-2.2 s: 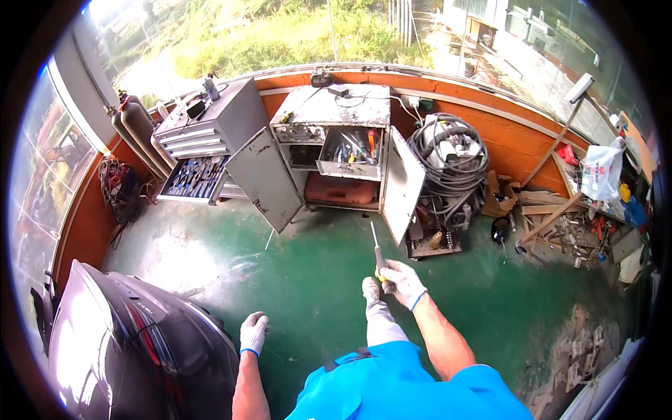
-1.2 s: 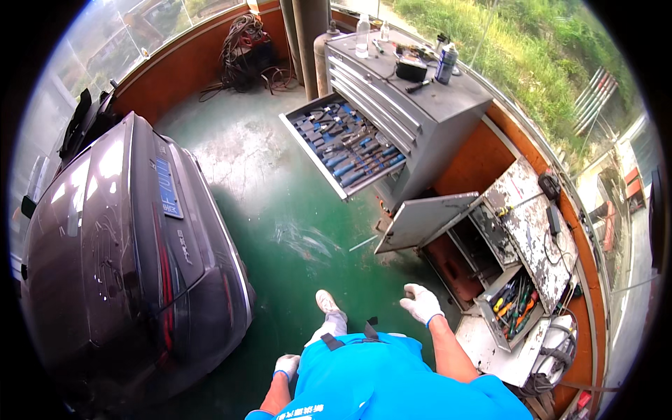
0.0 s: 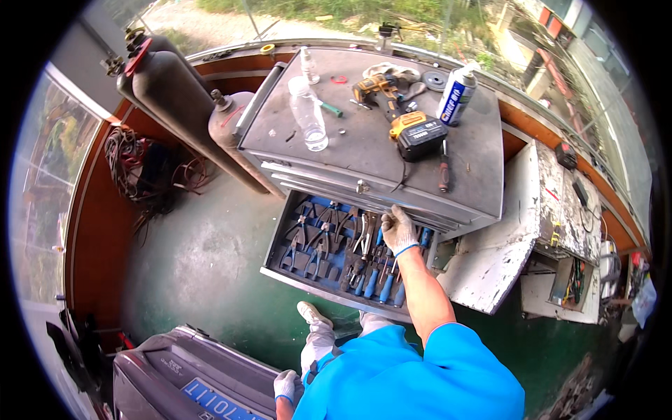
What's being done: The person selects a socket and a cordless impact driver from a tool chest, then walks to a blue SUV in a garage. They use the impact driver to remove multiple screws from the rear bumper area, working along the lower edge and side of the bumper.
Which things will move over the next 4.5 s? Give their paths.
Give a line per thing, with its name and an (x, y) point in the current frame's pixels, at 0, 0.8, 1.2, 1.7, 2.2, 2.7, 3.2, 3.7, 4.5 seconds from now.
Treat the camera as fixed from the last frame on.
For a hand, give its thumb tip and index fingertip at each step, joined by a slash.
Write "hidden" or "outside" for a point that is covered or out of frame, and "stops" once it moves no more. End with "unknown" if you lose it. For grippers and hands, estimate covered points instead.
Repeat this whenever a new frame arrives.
tool chest drawer with socket set: (359, 195) (347, 250) stops
left hand: (292, 371)/(294, 371) (246, 259)/(244, 253) (255, 265)/(258, 261) (252, 267)/(256, 262) (253, 268)/(256, 263) (275, 251)/(271, 243) (332, 231)/(324, 236) (329, 232)/(329, 228) (325, 248)/(329, 242)
right hand: (395, 205)/(393, 209) (401, 307)/(393, 309) (391, 324)/(380, 326) (378, 320)/(377, 330) (383, 318)/(381, 325) (385, 317)/(383, 323) (385, 315)/(383, 320) stops

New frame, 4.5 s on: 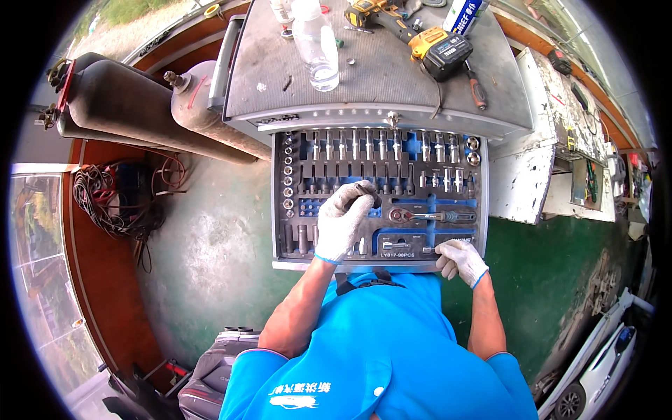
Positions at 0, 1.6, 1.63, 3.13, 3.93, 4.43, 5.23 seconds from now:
yellow and black cordless impact driver: (414, 38) (414, 38) (414, 38) (414, 38) (414, 38) (409, 29) (522, 132)
black bit socket: (365, 188) (313, 257) (306, 260) hidden (338, 250) hidden hidden
chrome socket adapter: hidden hidden hidden (427, 174) (348, 219) hidden hidden
left hand: (369, 200)/(371, 192) (303, 252)/(302, 243) (301, 254)/(300, 245) (310, 264)/(306, 255) (334, 226)/(340, 217) (329, 273)/(324, 271) (347, 250)/(338, 234)
right hand: (443, 247)/(439, 253) (413, 36)/(415, 26) (411, 37)/(412, 26) (424, 176)/(438, 176) (351, 228)/(355, 216) (399, 34)/(401, 15) (504, 139)/(506, 113)

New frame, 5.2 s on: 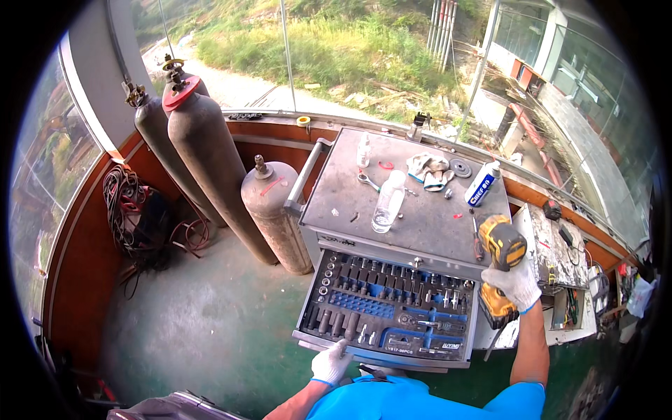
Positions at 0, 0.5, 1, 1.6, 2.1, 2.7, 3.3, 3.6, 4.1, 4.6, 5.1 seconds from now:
yellow and black cordless impact driver: (501, 271) (458, 363) (453, 361) (450, 362) (438, 356) (432, 356) (426, 358) (422, 360) (418, 357) (420, 355) (427, 357)
tool chest drawer with socket set: (388, 310) (397, 286) (397, 272) stops
left hand: (351, 355)/(346, 342) (360, 303)/(357, 293) (374, 279)/(371, 275) (369, 282)/(367, 278) (336, 329)/(333, 323) (329, 344)/(330, 340) (326, 349)/(325, 347) (323, 351)/(321, 350) (327, 348)/(326, 347) (385, 309)/(378, 318) (416, 203)/(412, 202)
right hand: (488, 276)/(492, 259) (445, 371)/(450, 362) (442, 367)/(447, 358) (440, 369)/(447, 356) (429, 365)/(436, 355) (422, 368)/(431, 345) (418, 367)/(425, 345) (415, 370)/(424, 349) (413, 368)/(423, 346) (410, 367)/(424, 345) (417, 367)/(429, 349)

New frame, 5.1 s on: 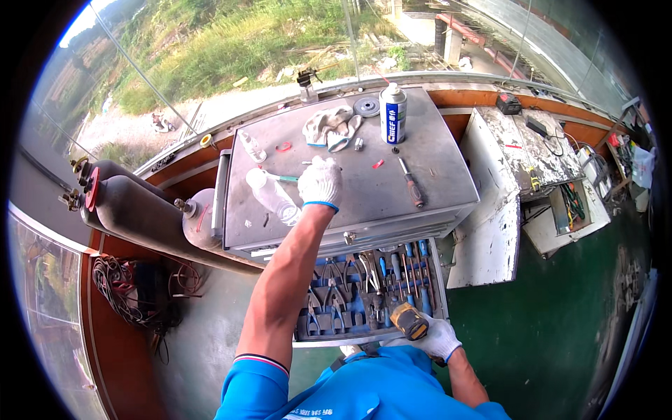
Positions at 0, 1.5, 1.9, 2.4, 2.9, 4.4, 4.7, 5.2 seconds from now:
yellow and black cordless impact driver: (412, 325) (426, 317) (432, 308) (407, 326) (374, 339) (344, 321) (312, 307) (297, 311)
silver screwdriver bit: (309, 163) hidden (367, 178) (321, 318) (281, 345) hidden hidden hidden
left hand: (331, 170)/(327, 170) (319, 157)/(317, 160) (358, 189)/(358, 183) (316, 315)/(320, 306) (274, 346)/(279, 338) (231, 131)/(236, 129) (233, 133)/(234, 132) (251, 128)/(252, 126)
right hand: (403, 341)/(414, 314) (412, 335)/(425, 309) (417, 325)/(424, 305) (390, 346)/(390, 317) (358, 361)/(354, 329) (330, 299)/(332, 293) (309, 289)/(314, 287) (294, 291)/(300, 291)

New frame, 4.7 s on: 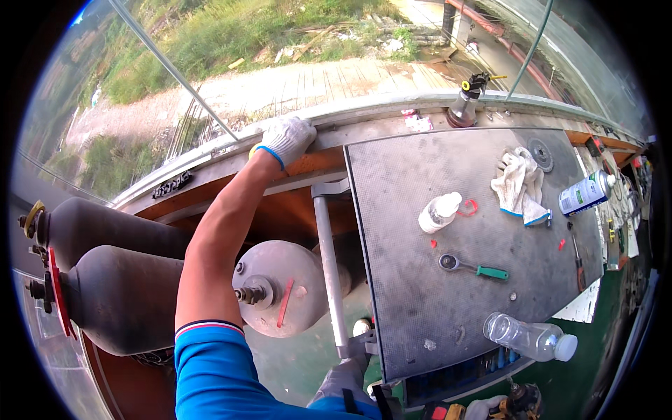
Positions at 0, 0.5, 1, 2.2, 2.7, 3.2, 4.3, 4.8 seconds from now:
yellow and black cordless impact driver: (494, 406) (488, 418) outside outside (164, 402) outside hidden hidden
silver screwdriver bit: hidden hidden hidden outside (165, 405) outside hidden hidden
left hand: (303, 140)/(304, 137) (337, 136)/(337, 131) (318, 105)/(318, 103) outside outside outside unknown
right hand: (487, 390)/(480, 380) (481, 400)/(472, 391) outside/(468, 419) outside (172, 414)/(169, 403) outside unknown

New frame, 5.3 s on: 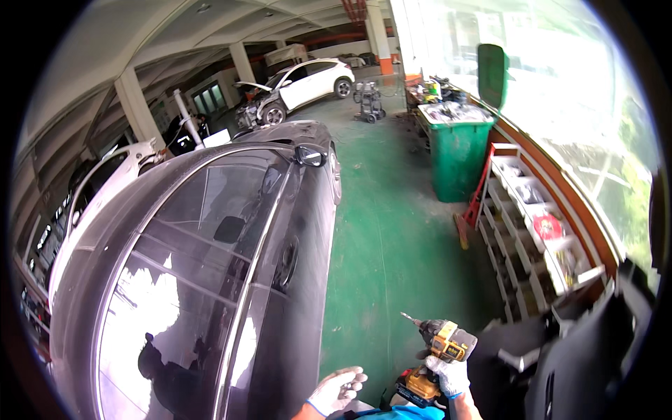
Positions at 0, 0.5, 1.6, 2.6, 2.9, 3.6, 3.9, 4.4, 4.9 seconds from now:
yellow and black cordless impact driver: (438, 356) (423, 193) (387, 114) (347, 95) (341, 91) (334, 85) (335, 83) (346, 81) (357, 76)
black bit socket: hidden hidden hidden (328, 113) (319, 103) (316, 99) (315, 99) (332, 83) (340, 87)
chrome socket adapter: (345, 387) (361, 239) hidden (328, 113) (320, 103) (327, 92) (330, 88) (333, 83) hidden
silver screwdriver bit: (408, 317) (401, 177) (381, 109) (340, 97) (335, 92) (328, 86) (331, 83) (345, 80) (357, 76)
left hand: (350, 374)/(355, 372) (364, 228)/(370, 229) (355, 132)/(356, 133) (326, 112)/(327, 112) (319, 102)/(320, 103) (315, 99)/(316, 99) (315, 99)/(315, 99) (334, 82)/(334, 83) (341, 87)/(341, 87)
right hand: (426, 361)/(430, 347) (418, 196)/(419, 189) (388, 113)/(385, 115) (347, 96)/(345, 97) (340, 91)/(339, 92) (333, 85)/(332, 86) (334, 84)/(334, 83) (344, 81)/(345, 81) (355, 76)/(357, 77)

